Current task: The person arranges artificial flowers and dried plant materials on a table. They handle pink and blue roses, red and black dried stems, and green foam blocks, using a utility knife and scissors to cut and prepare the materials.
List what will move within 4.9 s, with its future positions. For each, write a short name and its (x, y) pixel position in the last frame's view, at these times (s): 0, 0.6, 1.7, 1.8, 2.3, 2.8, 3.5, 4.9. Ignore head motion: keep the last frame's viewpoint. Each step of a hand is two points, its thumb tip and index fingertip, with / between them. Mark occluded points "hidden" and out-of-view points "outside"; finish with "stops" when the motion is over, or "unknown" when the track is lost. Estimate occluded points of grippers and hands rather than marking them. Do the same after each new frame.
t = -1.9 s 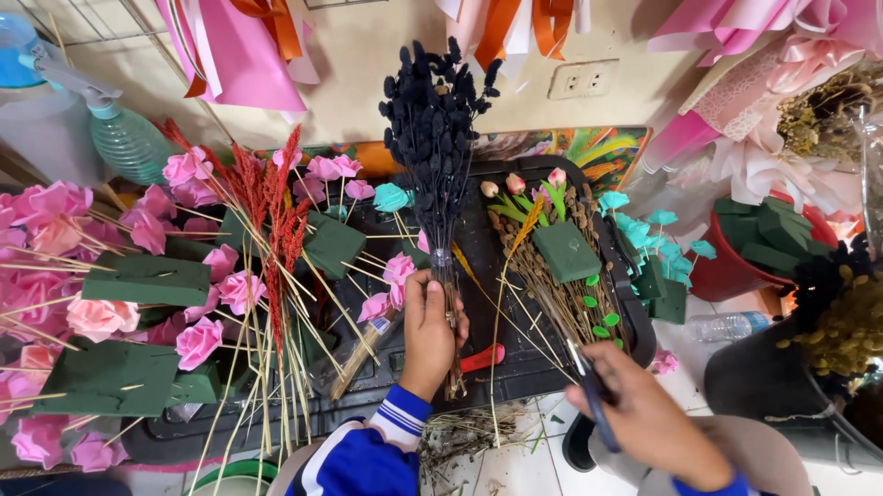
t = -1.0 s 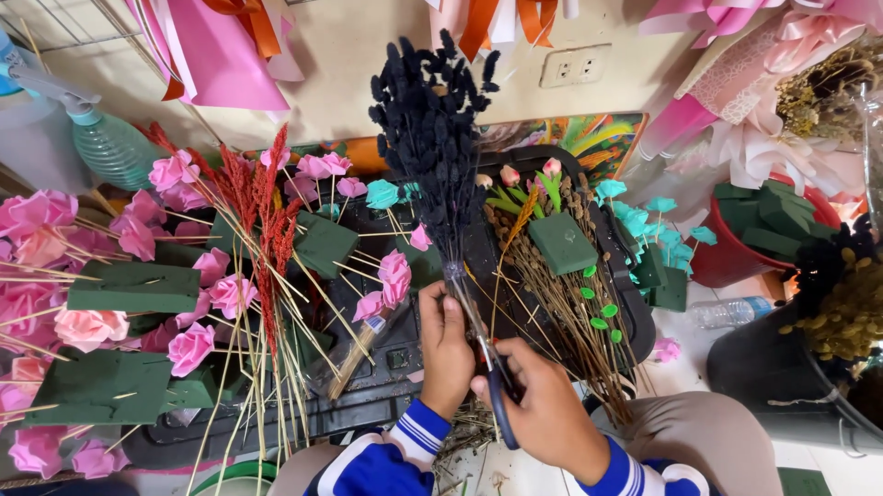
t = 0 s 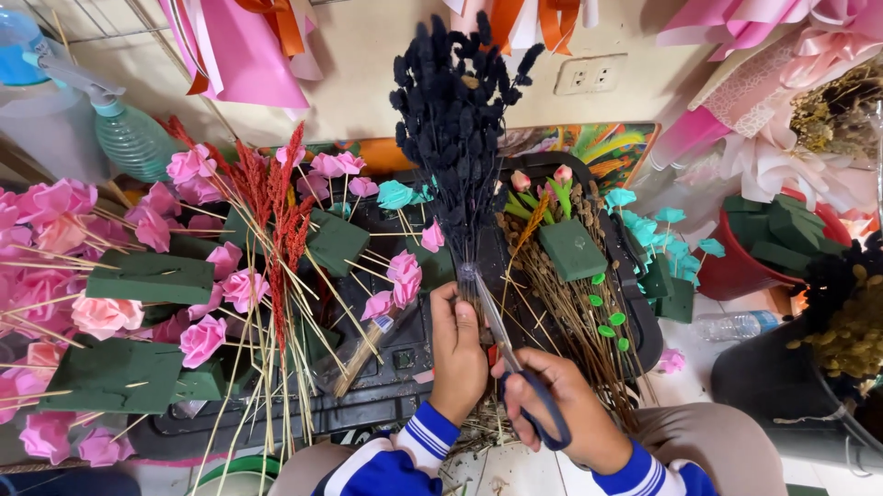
dark navy dried flower bunch: (459, 176) (488, 190) (403, 169) (401, 169) (383, 170) (395, 172) (379, 173) (440, 202)
blue-handled scissors: (509, 358) (522, 358) (492, 395) (491, 395) (492, 399) (494, 399) (509, 389) hidden
clear plastic tape band: (468, 271) (485, 285) (430, 253) (428, 253) (420, 252) (428, 256) (417, 252) (473, 277)
left hand: (460, 304)/(469, 293) (480, 315)/(493, 310) (427, 281)/(437, 273) (427, 281)/(438, 275) (421, 283)/(433, 280) (428, 286)/(441, 281) (417, 283)/(430, 276) (484, 307)/(482, 298)
right hand: (504, 375)/(491, 375) (513, 374)/(500, 366) (487, 421)/(482, 414) (487, 419)/(479, 413) (487, 423)/(479, 415) (488, 420)/(479, 411) (503, 414)/(497, 404) (510, 332)/(501, 329)

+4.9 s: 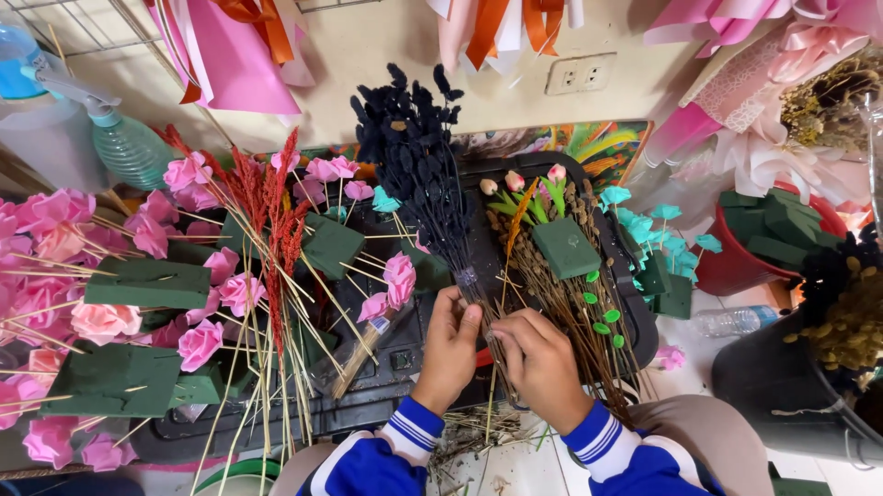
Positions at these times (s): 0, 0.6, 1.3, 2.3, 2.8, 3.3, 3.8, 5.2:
dark navy dried flower bunch: (430, 204) (465, 202) (464, 200) (414, 205) (446, 195) (478, 201) (531, 218) (525, 237)
clear plastic tape band: (465, 277) (479, 274) (481, 278) (461, 289) (459, 287) (475, 290) (498, 303) (502, 320)
left hand: (476, 307)/(475, 298) (483, 305)/(486, 300) (484, 311)/(486, 300) (488, 314)/(479, 271) (484, 317)/(478, 285) (478, 317)/(476, 284) (502, 334)/(492, 295) (507, 351)/(494, 311)
right hand: (501, 330)/(492, 327) (510, 332)/(505, 332) (507, 338)/(502, 328) (535, 328)/(538, 333) (501, 435)/(498, 454) (477, 459)/(486, 449) (528, 327)/(520, 304) (518, 325)/(513, 315)

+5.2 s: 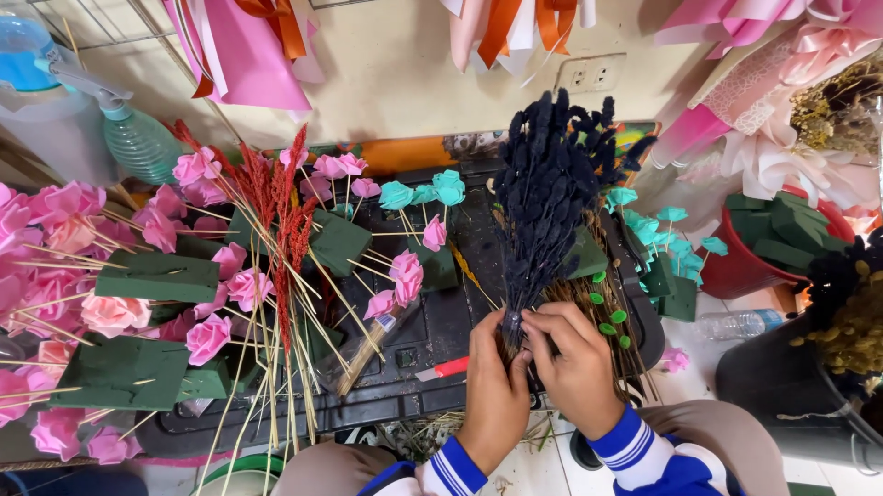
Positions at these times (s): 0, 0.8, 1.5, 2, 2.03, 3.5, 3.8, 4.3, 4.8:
dark navy dried flower bunch: (538, 237) (527, 216) (552, 223) (551, 226) (550, 226) (534, 245) (534, 239) (506, 225) (476, 212)
clear plastic tape band: (513, 320) (509, 301) (525, 312) (524, 310) (523, 310) (542, 321) (547, 312) (571, 300) hidden
left hand: (518, 351)/(506, 311) (513, 333)/(497, 296) (530, 347)/(513, 306) (524, 344)/(512, 304) (523, 345)/(512, 304) (520, 334)/(531, 339) (528, 336)/(523, 328) (500, 321)/(523, 319) (485, 310)/(512, 295)
right hand: (531, 325)/(525, 316) (536, 324)/(533, 315) (551, 315)/(543, 323) (530, 326)/(539, 312) (534, 325)/(539, 314) (556, 309)/(555, 319) (563, 306)/(563, 317) (584, 303)/(583, 308) (510, 414)/(530, 418)

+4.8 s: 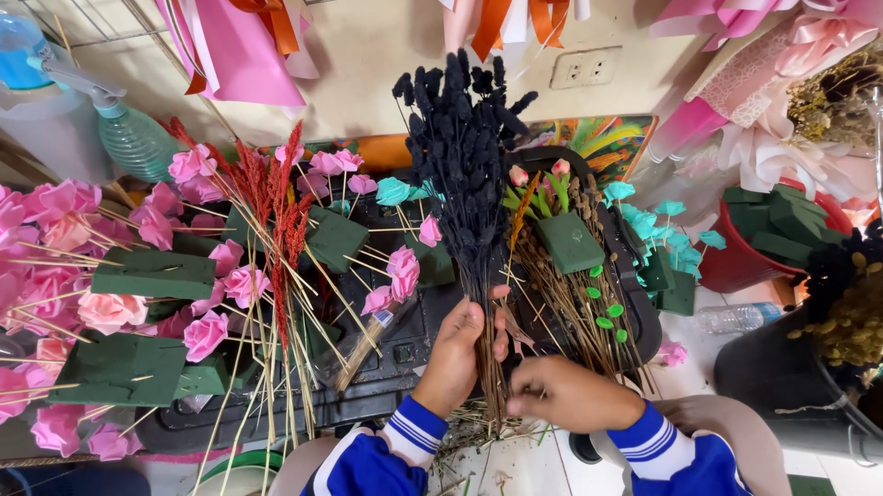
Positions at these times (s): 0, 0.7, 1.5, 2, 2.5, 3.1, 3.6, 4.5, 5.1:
dark navy dried flower bunch: (469, 207) (494, 234) (485, 233) (484, 229) (481, 228) (498, 238) (490, 228) (516, 232) (525, 231)
left hand: (479, 304)/(506, 288) (506, 324)/(522, 315) (482, 306)/(499, 297) (510, 313)/(505, 309) (493, 309)/(489, 311) (523, 334)/(510, 321) (506, 319)/(500, 309) (538, 326)/(530, 300) (540, 314)/(533, 303)
right hand: (505, 407)/(525, 411) (516, 327)/(516, 322) (531, 317)/(531, 309) (522, 327)/(525, 330) (538, 320)/(537, 325) (520, 319)/(516, 320) (534, 313)/(530, 306) (542, 311)/(538, 313) (578, 311)/(570, 309)

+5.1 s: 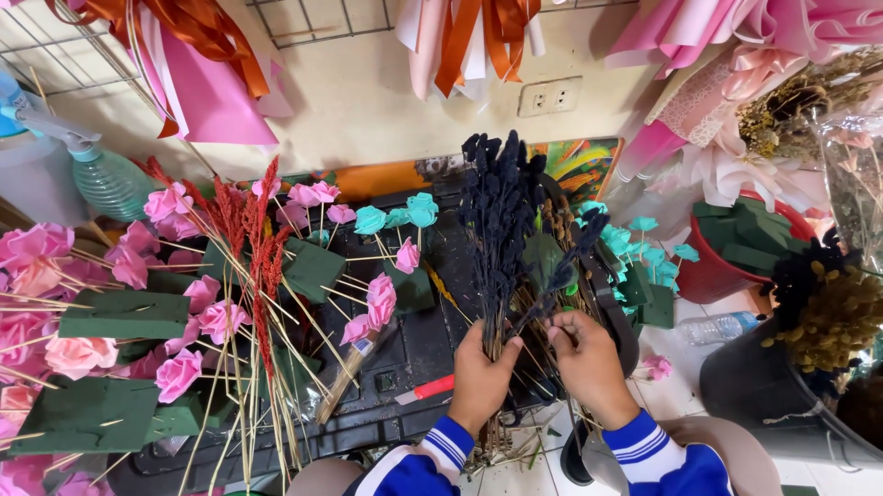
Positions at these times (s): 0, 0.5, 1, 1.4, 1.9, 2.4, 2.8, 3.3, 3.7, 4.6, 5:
dark navy dried flower bunch: (499, 255) (486, 254) (529, 271) (544, 264) (558, 260) (554, 258) (556, 241) (549, 248) (530, 270) (533, 241) (558, 210)
long yellow dried grass stem: hidden hidden hidden (486, 298) (485, 292) (480, 294) (468, 295) (450, 295) (454, 282) (442, 301) (433, 280)
left hand: (516, 336)/(510, 325) (524, 339)/(510, 326) (543, 357)/(529, 329) (506, 353)/(495, 339) (483, 383)/(470, 371) (466, 379)/(470, 378) (450, 368)/(450, 361) (443, 372)/(443, 362) (448, 355)/(444, 342) (435, 389)/(447, 370) (444, 387)/(446, 378)
right hand: (554, 331)/(547, 329) (564, 325)/(563, 324) (546, 324)/(530, 328) (552, 309)/(559, 300) (556, 308)/(564, 296) (554, 308)/(562, 296) (555, 304)/(561, 293) (549, 301)/(554, 290) (531, 320)/(532, 311) (549, 291)/(555, 275) (566, 270)/(566, 261)

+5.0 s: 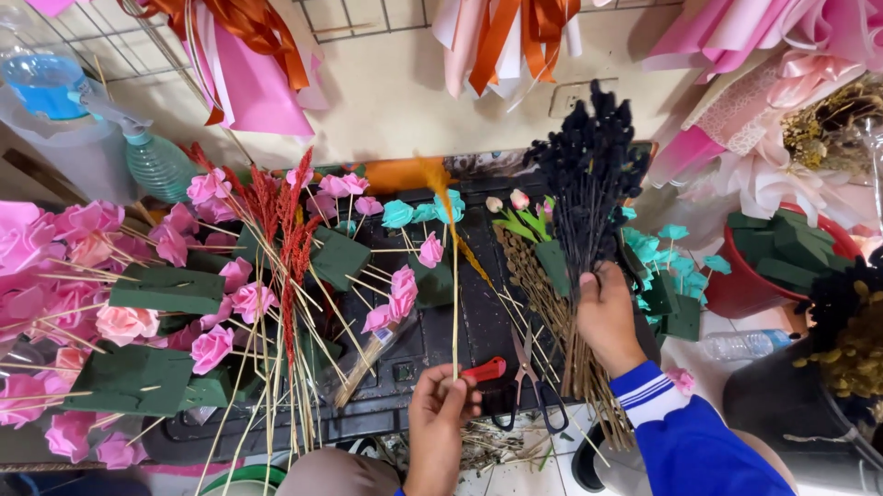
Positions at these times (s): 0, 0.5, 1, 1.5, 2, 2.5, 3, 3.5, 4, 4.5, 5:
dark navy dried flower bunch: (585, 214) (520, 269) (517, 279) stops
long yellow dried grass stem: (455, 276) (501, 255) (550, 298) (556, 302) (496, 283) stops
left hand: (460, 381)/(462, 373) (501, 363)/(512, 351) (517, 386)/(527, 386) (522, 393)/(533, 393) (493, 374)/(504, 368) stops
right hand: (589, 274)/(590, 266) (538, 318)/(549, 303) (565, 282)/(552, 280) (569, 277)/(558, 291) (556, 327)/(533, 304) (552, 317)/(531, 303) (547, 316)/(536, 310) (539, 337)/(551, 307) (551, 331)/(553, 305) (541, 342)/(545, 314) (538, 346)/(544, 317)

